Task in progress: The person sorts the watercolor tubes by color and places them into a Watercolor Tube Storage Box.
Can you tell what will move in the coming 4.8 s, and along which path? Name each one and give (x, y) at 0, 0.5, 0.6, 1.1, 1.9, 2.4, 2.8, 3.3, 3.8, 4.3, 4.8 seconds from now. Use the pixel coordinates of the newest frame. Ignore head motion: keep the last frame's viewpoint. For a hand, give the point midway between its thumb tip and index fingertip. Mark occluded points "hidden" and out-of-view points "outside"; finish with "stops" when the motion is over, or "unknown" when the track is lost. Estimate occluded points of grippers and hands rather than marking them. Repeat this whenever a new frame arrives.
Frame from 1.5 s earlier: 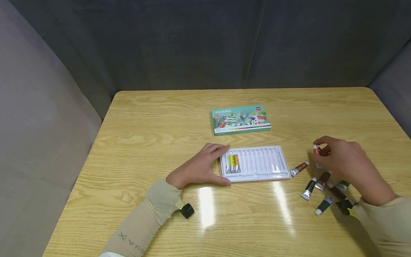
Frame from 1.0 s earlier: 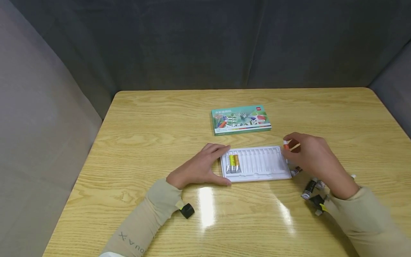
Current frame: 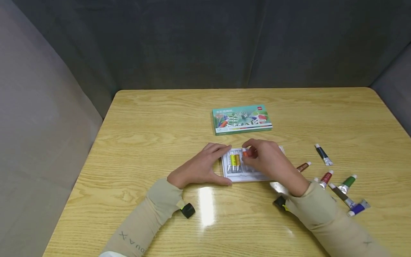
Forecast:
right hand: (248, 153) (243, 155) (243, 155) (243, 155) (245, 155) (246, 157) (246, 156) (250, 159) (270, 159) (301, 162) (322, 170)

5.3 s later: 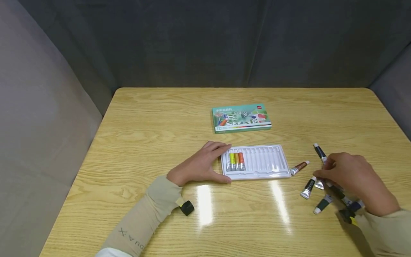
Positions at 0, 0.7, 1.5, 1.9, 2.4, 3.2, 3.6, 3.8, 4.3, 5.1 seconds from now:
red paint tube: (322, 178) (318, 160) (275, 151) (255, 153) (246, 158) stops
right hand: (323, 173) (314, 156) (276, 147) (257, 148) (247, 152) stops

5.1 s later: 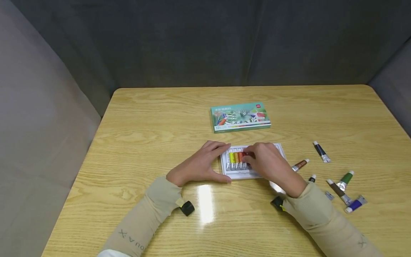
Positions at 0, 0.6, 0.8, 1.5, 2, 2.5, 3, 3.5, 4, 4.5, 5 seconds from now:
bright blue paint tube: (355, 205) (355, 205) (355, 205) (355, 205) (355, 205) (355, 205) (356, 206) (354, 207) (336, 190) (312, 174) (295, 164)
right hand: (247, 154) (252, 152) (258, 150) (299, 157) (330, 167) (351, 196) (356, 206) (354, 206) (336, 191) (309, 170) (294, 160)

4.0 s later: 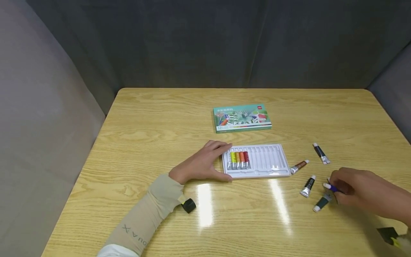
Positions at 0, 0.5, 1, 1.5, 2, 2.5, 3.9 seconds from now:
bright blue paint tube: (335, 189) (311, 174) (295, 163) (277, 160) (264, 155) (253, 152) (250, 157)
right hand: (335, 191) (308, 170) (294, 161) (275, 157) (262, 153) (255, 149) (253, 154)

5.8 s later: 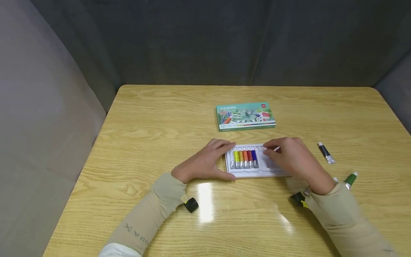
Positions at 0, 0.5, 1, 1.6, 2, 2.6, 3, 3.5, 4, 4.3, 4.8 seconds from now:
dark navy paint tube: (326, 152) hidden hidden (325, 152) (324, 153) (327, 152) (327, 152) (320, 153) (308, 152) (299, 152) (279, 154)
right hand: (268, 149) (284, 148) (307, 143) (324, 146) (324, 150) (329, 149) (326, 149) (320, 150) (306, 149) (296, 149) (278, 151)

